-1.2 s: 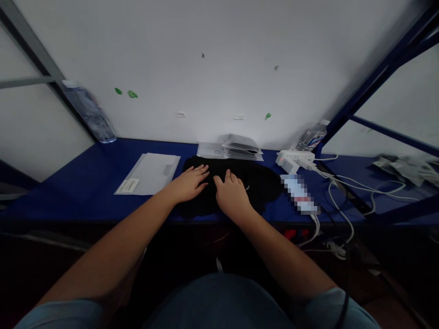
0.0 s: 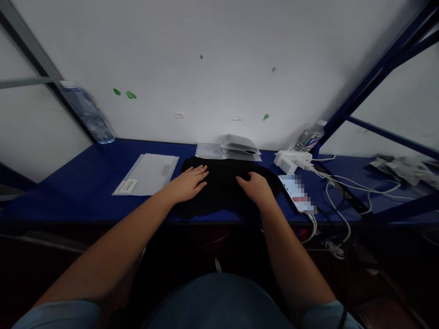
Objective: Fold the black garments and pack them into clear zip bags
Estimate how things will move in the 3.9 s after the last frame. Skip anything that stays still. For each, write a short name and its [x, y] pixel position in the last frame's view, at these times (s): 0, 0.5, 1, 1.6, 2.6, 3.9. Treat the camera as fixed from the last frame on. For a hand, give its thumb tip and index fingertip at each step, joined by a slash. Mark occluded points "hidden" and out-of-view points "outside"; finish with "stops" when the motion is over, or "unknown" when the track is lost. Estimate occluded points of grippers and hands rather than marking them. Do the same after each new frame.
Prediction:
left hand: [206, 183]/[210, 173] [202, 180]/[210, 171] [206, 185]/[207, 178] [195, 182]/[204, 178] [204, 176]/[206, 165] [193, 182]/[196, 169]
right hand: [237, 177]/[242, 178] [264, 175]/[271, 167] [249, 171]/[253, 155] [209, 183]/[207, 175] [235, 171]/[238, 161] [233, 178]/[236, 171]

